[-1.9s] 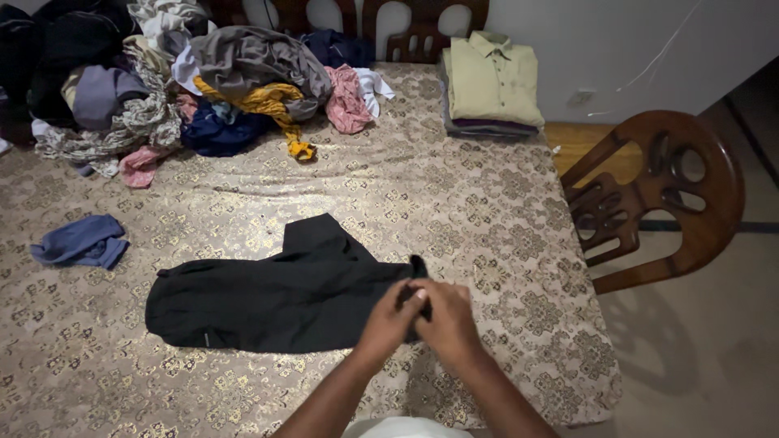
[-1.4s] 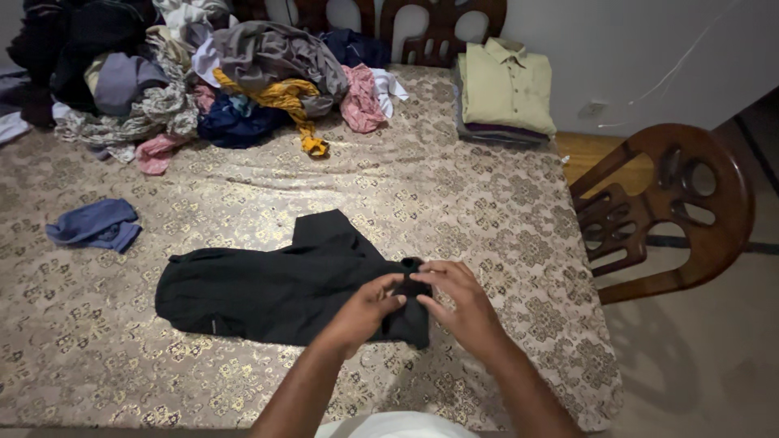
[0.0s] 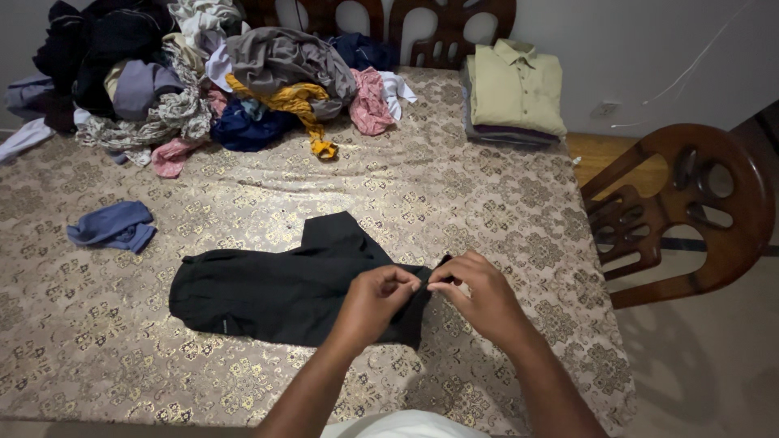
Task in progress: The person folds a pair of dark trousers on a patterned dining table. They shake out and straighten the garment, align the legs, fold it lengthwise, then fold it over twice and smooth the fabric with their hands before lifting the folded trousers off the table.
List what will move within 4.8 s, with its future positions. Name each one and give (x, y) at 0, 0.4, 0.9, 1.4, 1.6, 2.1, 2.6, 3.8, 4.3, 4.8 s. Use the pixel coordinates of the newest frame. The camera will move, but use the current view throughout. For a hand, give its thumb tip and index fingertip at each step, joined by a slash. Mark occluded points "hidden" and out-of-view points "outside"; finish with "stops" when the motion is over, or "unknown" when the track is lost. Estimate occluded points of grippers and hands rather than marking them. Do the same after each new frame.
dark trousers: (299, 291) (299, 292) (299, 292) (297, 294) (279, 282) (262, 286) (237, 287) (308, 276) (371, 230) (376, 236)
left hand: (415, 286)/(417, 285) (420, 289)/(419, 285) (422, 290)/(422, 285) (412, 295)/(406, 289) (351, 281)/(346, 278) (126, 270)/(124, 271) (12, 269)/(11, 271) (139, 247)/(130, 248) (45, 131)/(40, 118) (176, 208)/(175, 203)
right hand: (431, 293)/(433, 283) (430, 291)/(434, 280) (434, 291)/(436, 279) (423, 287)/(444, 245) (432, 271)/(446, 248) (390, 285)/(400, 275) (379, 272)/(381, 269) (545, 289)/(549, 282) (682, 202)/(691, 196) (597, 268)/(573, 266)

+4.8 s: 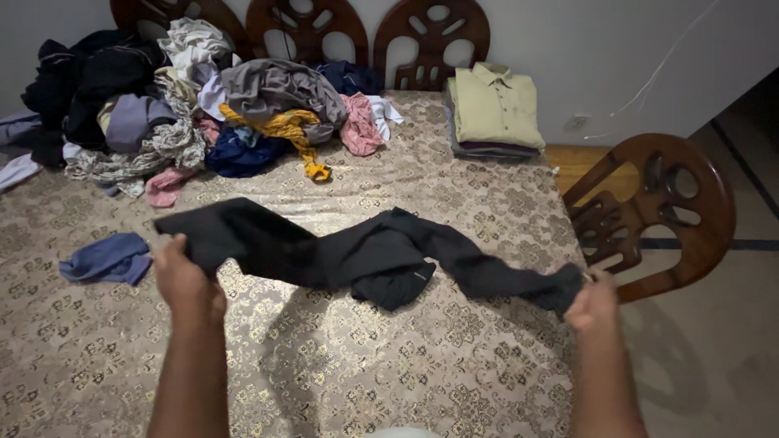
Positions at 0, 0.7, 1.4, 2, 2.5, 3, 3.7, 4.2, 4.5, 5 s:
dark trousers: (375, 253) (391, 254) (396, 255) (403, 254) (402, 252) (406, 254) (421, 257) (396, 240) stops
left hand: (178, 238)/(177, 233) (303, 250)/(303, 246) (313, 253)/(312, 251) (311, 252)/(311, 250) (313, 251)/(313, 247) (316, 248)/(314, 243) (386, 246)/(385, 240) (415, 258)/(417, 250) stops
right hand: (589, 268)/(566, 268) (522, 299)/(523, 305) (538, 259)/(530, 267) (554, 244)/(548, 233) (550, 260)/(552, 243) (580, 263)/(572, 259) (503, 260)/(505, 248) (441, 263)/(443, 250) (440, 261)/(440, 250) (435, 261)/(437, 248)

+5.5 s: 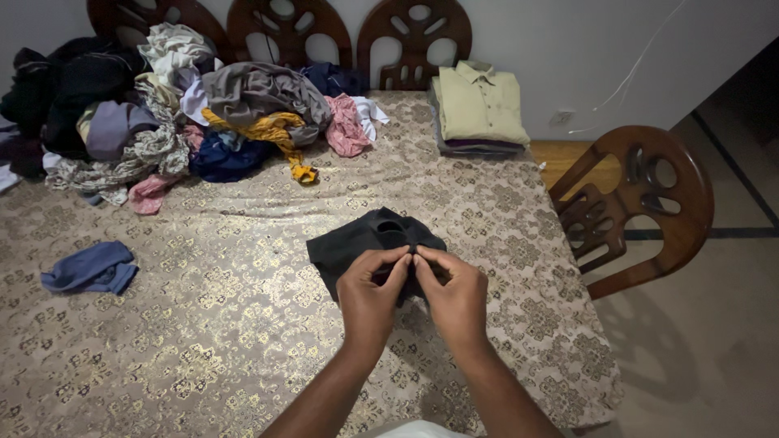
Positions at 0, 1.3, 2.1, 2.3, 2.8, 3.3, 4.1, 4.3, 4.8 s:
left hand: (406, 259)/(403, 249) (396, 265)/(391, 261) (403, 274)/(400, 263) (411, 280)/(412, 269) (406, 275)/(409, 261) (410, 279)/(410, 267) (411, 280)/(411, 272) (412, 273)/(408, 268) (445, 312)/(385, 238)
right hand: (418, 261)/(421, 246) (405, 291)/(408, 258) (410, 290)/(412, 277) (416, 288)/(422, 272) (432, 278)/(426, 267) (424, 282)/(427, 267) (425, 284)/(414, 265) (427, 277)/(423, 259) (428, 242)/(425, 226)

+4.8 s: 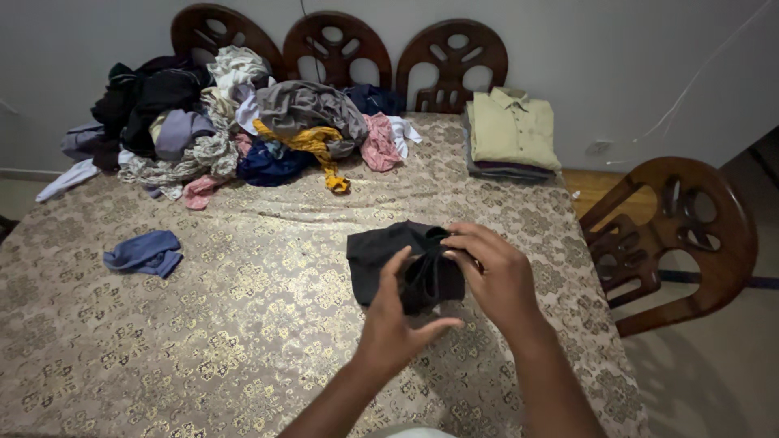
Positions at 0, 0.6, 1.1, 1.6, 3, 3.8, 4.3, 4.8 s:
dark trousers: (392, 252) (369, 264) (164, 283) (193, 304) (198, 292) (203, 291) (239, 298) (294, 261)
left hand: (459, 324)/(407, 248) (352, 278)/(350, 264) (65, 178)/(71, 156) (175, 224)/(182, 238) (183, 189)/(176, 177) (185, 195)/(168, 169) (246, 229)/(228, 203) (244, 295)/(250, 272)
right hand: (448, 256)/(446, 241) (379, 244)/(381, 230) (155, 199)/(163, 194) (242, 210)/(254, 202) (261, 192)/(273, 175) (272, 194)/(262, 168) (273, 202)/(280, 190) (369, 149)/(380, 133)

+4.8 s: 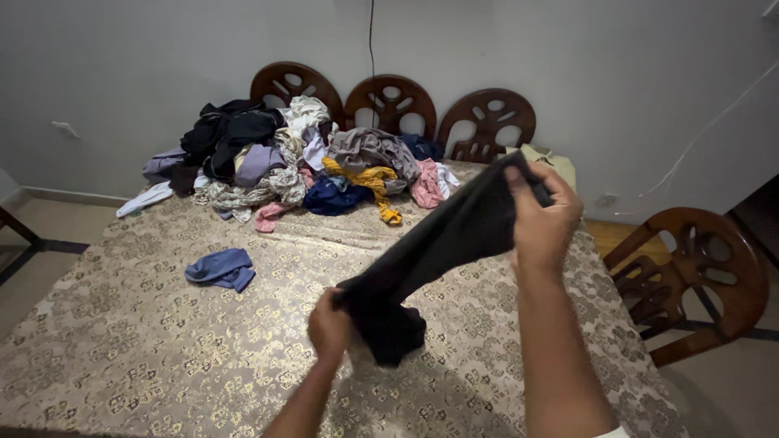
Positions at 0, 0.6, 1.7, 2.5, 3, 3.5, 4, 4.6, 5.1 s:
dark trousers: (408, 270) (395, 284) (454, 306) (465, 304) (458, 307) (455, 306) (454, 298) (458, 299) (452, 292)
left hand: (336, 310)/(342, 290) (323, 268)/(327, 259) (466, 345)/(454, 331) (422, 331)/(418, 325) (396, 352)/(406, 327) (400, 359)/(401, 327) (379, 306)/(371, 291) (413, 325)/(411, 313) (465, 360)/(469, 337)
right hand: (509, 173)/(517, 162) (565, 218)/(578, 216) (607, 237)/(615, 228) (615, 229)/(620, 223) (615, 228)/(622, 226) (617, 229)/(625, 227) (627, 237)/(636, 237) (616, 231)/(623, 233) (614, 223)/(617, 226)

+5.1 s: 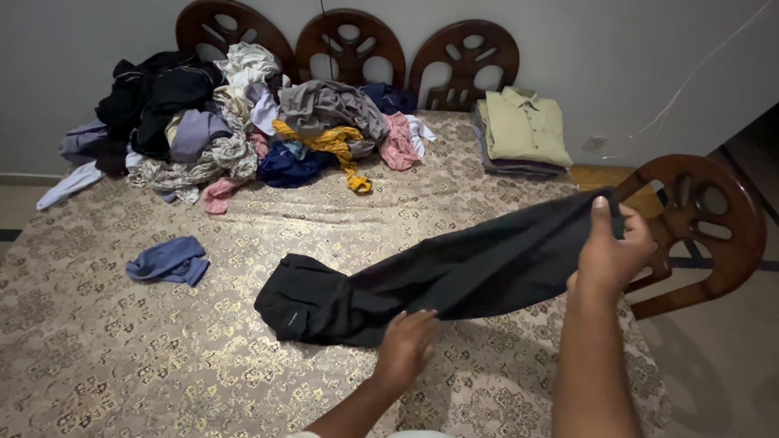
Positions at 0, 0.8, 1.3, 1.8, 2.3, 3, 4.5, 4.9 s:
dark trousers: (416, 280) (416, 281) (417, 281) (406, 287) (421, 291) (438, 294) (450, 291) (451, 292)
left hand: (434, 346)/(438, 322) (382, 310)/(377, 304) (380, 331)/(375, 334) (386, 325)/(377, 306) (397, 330)/(388, 312) (392, 332)/(384, 319) (405, 315)/(405, 306) (395, 304)/(395, 294)
right hand: (599, 199)/(604, 202) (600, 200)/(606, 202) (601, 196)/(607, 196) (598, 215)/(602, 219) (610, 227)/(612, 228) (604, 226)/(604, 227) (621, 220)/(619, 222) (622, 220)/(620, 220)

